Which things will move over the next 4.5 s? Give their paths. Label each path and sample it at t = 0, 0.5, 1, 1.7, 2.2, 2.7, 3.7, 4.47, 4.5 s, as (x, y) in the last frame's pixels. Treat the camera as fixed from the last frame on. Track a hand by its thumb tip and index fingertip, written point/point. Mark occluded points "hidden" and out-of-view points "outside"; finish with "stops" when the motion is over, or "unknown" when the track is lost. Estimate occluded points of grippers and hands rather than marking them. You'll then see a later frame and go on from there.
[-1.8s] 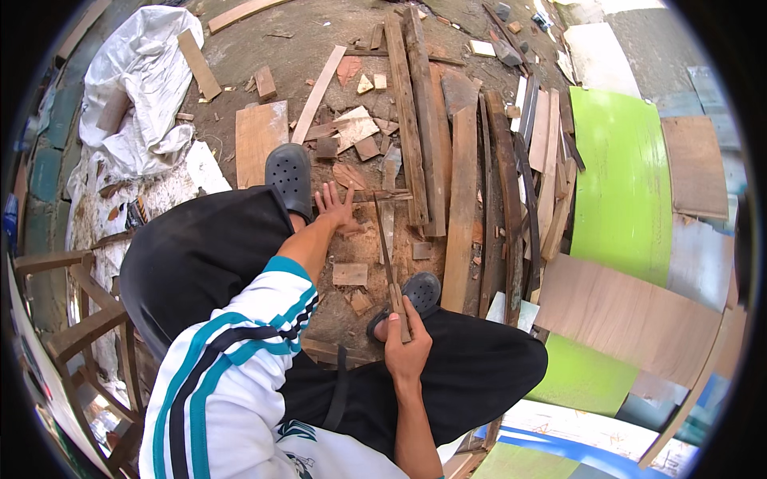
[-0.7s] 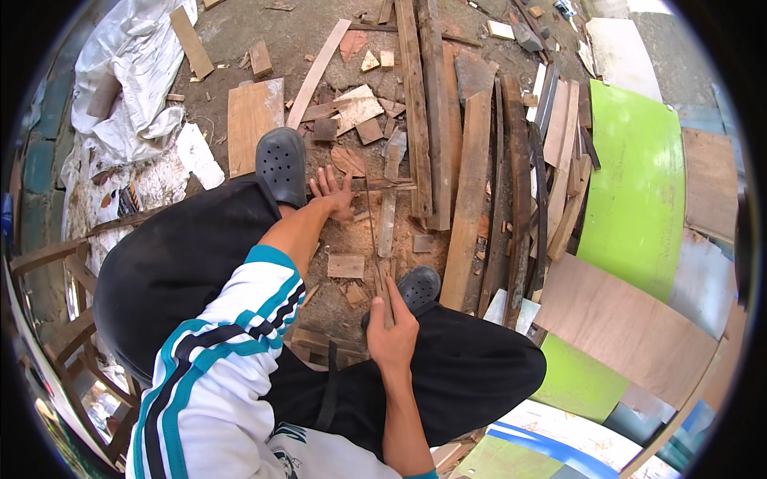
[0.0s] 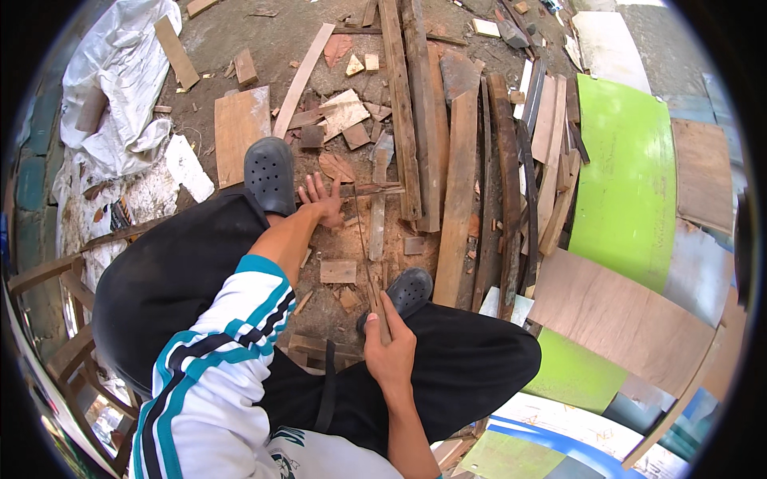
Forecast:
hand saw with wooden handle: (367, 269) (371, 243) (368, 258) (378, 280) (366, 235) (369, 279) (375, 276) (369, 239) (367, 242)
left hand: (335, 198)/(336, 170) (346, 225)/(340, 177) (345, 229)/(334, 177) (345, 225)/(337, 174) (338, 226)/(334, 175) (322, 201)/(328, 174) (331, 223)/(334, 178) stops
right hand: (372, 314)/(381, 295) (372, 284)/(383, 266) (367, 290)/(377, 271) (377, 313)/(387, 291) (364, 267)/(376, 246) (368, 318)/(381, 291) (371, 306)/(383, 282) (363, 281)/(375, 262) (361, 273)/(373, 254)

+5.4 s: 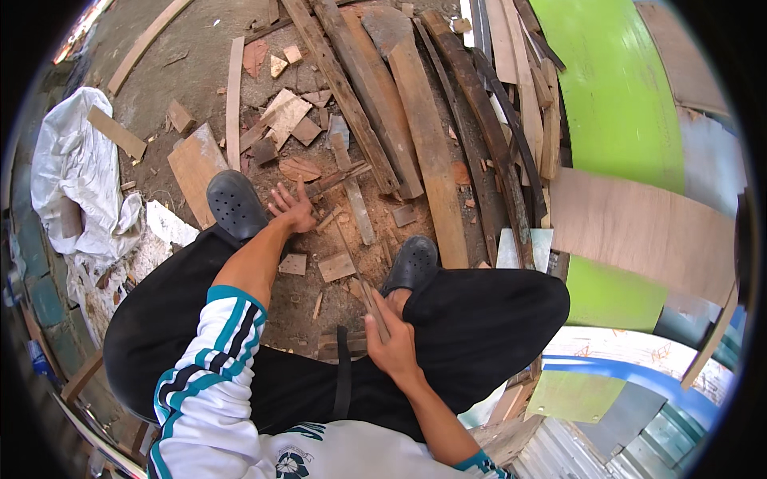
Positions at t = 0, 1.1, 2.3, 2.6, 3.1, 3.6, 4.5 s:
hand saw with wooden handle: (360, 280) (350, 274) (338, 252) (337, 243) (355, 274) (337, 239) (342, 264)
left hand: (313, 221)/(298, 179) (310, 221)/(296, 182) (314, 222)/(294, 176) (312, 227)/(293, 181) (314, 227)/(293, 181) (289, 220)/(297, 186) (302, 237)/(298, 199)
right hand: (370, 316)/(377, 286) (355, 311)/(362, 281) (350, 292)/(357, 263) (345, 288)/(353, 259) (364, 314)/(369, 285) (333, 278)/(351, 236) (356, 306)/(362, 275)

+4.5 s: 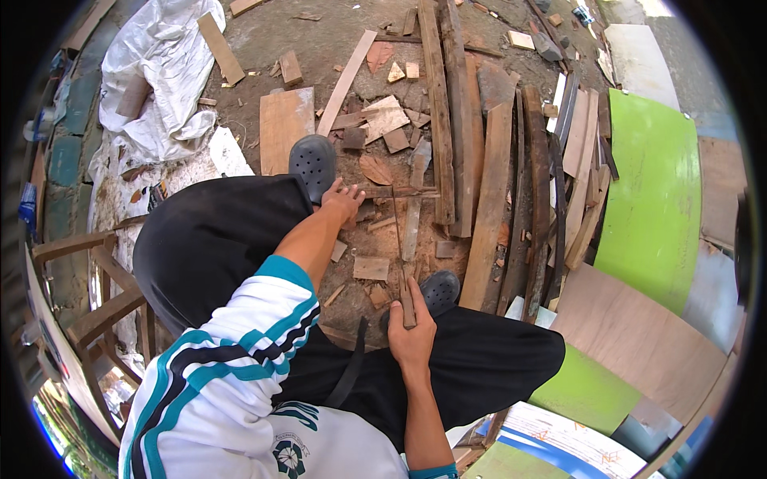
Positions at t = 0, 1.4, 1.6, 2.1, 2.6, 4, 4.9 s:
hand saw with wooden handle: (400, 261) (397, 275) (397, 244) (396, 260) (396, 250) (397, 276) (403, 278)
right hand: (398, 301)/(411, 278) (391, 310)/(403, 287) (389, 275)/(403, 254) (390, 291)/(404, 265) (390, 289)/(402, 264) (394, 308)/(407, 284) (399, 316)/(414, 292)

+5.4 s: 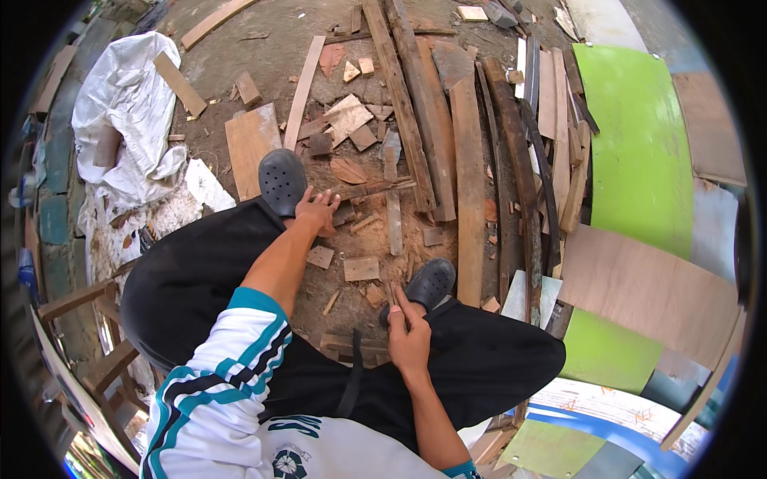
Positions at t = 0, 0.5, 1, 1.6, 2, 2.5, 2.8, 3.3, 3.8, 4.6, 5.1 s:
hand saw with wooden handle: (391, 278) (386, 257) (378, 250) (372, 215) (379, 237) (382, 266) (380, 256) (393, 275) (456, 287) (464, 280) (441, 270)
right hand: (396, 308)/(398, 290) (394, 280)/(397, 267) (384, 281)/(385, 269) (379, 251)/(382, 239) (383, 261)/(385, 251) (386, 288)/(388, 277) (384, 279)/(385, 267) (399, 300)/(400, 289) (462, 336)/(466, 317) (464, 312)/(470, 295) (448, 309)/(459, 287)

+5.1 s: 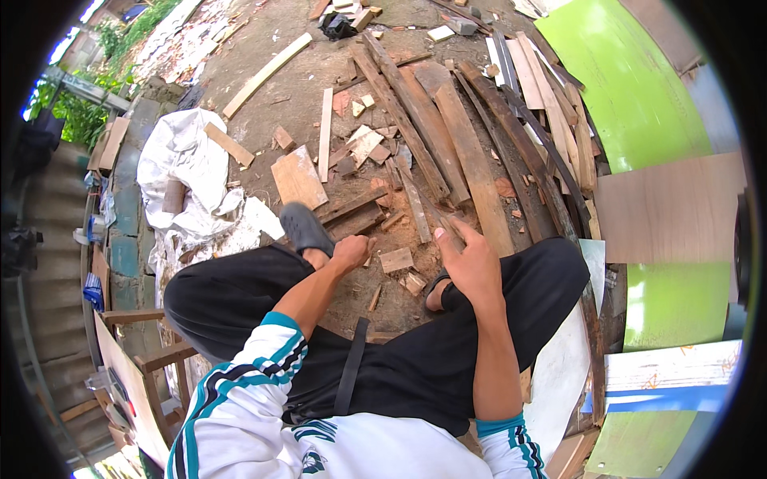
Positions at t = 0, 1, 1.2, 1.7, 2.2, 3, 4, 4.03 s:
hand saw with wooden handle: (439, 216) (425, 198) (420, 184) (429, 196) (416, 197) stops
short weathered wooden stick: (413, 202) (413, 202) (413, 202) (413, 202) (412, 203) (375, 234) (368, 277) (373, 275)
left hand: (376, 241)/(364, 250) (360, 233)/(339, 216) (357, 239)/(341, 217) (359, 239)/(341, 220) (360, 220)/(346, 217) (329, 181)/(361, 178) (344, 218)/(359, 235) (356, 219)/(368, 235)
right hand: (441, 234)/(456, 224) (446, 224)/(445, 208) (436, 222)/(435, 201) (422, 244)/(436, 237) (423, 223)/(422, 227) (413, 328)/(408, 288) (372, 323)/(393, 315) (374, 319)/(396, 312)

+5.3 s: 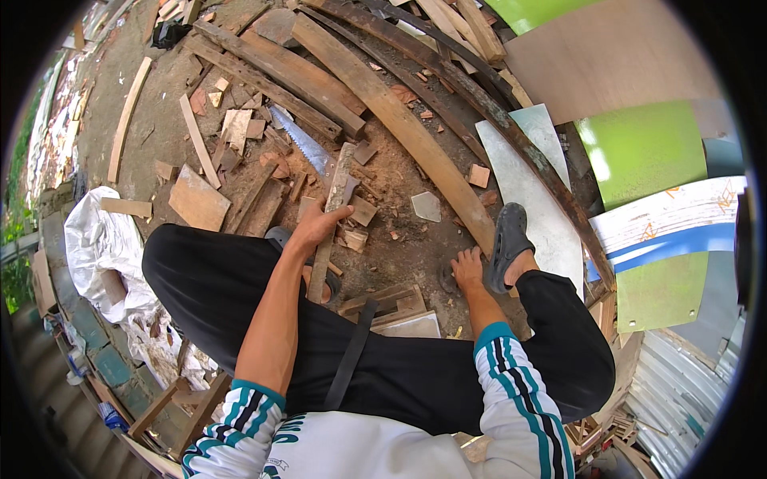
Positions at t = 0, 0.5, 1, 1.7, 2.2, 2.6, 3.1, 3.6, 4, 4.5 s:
short weathered wooden stick: (330, 223) (336, 215) (335, 211) (344, 207) (330, 221) (297, 246) (297, 253) (277, 239) (278, 234) (290, 236)
claw hammer: (452, 279) (442, 266) (486, 213) (399, 207) (384, 198) (351, 212) (364, 201) (372, 216) (370, 218) (335, 204)
left hand: (354, 207)/(343, 205) (339, 199)/(351, 205) (324, 189)/(336, 194) (334, 191)/(330, 192) (333, 221)/(328, 220) (303, 247)/(297, 244) (302, 269)/(297, 258) (273, 249)/(262, 240) (268, 221)/(263, 228) (265, 219)/(277, 234)
right hand: (455, 271)/(457, 265) (440, 265)/(441, 260) (485, 205)/(484, 216) (396, 209)/(413, 207) (380, 205)/(395, 213) (358, 224)/(364, 220) (366, 216)/(374, 205) (375, 230)/(382, 230) (371, 233)/(380, 236) (331, 215)/(342, 220)

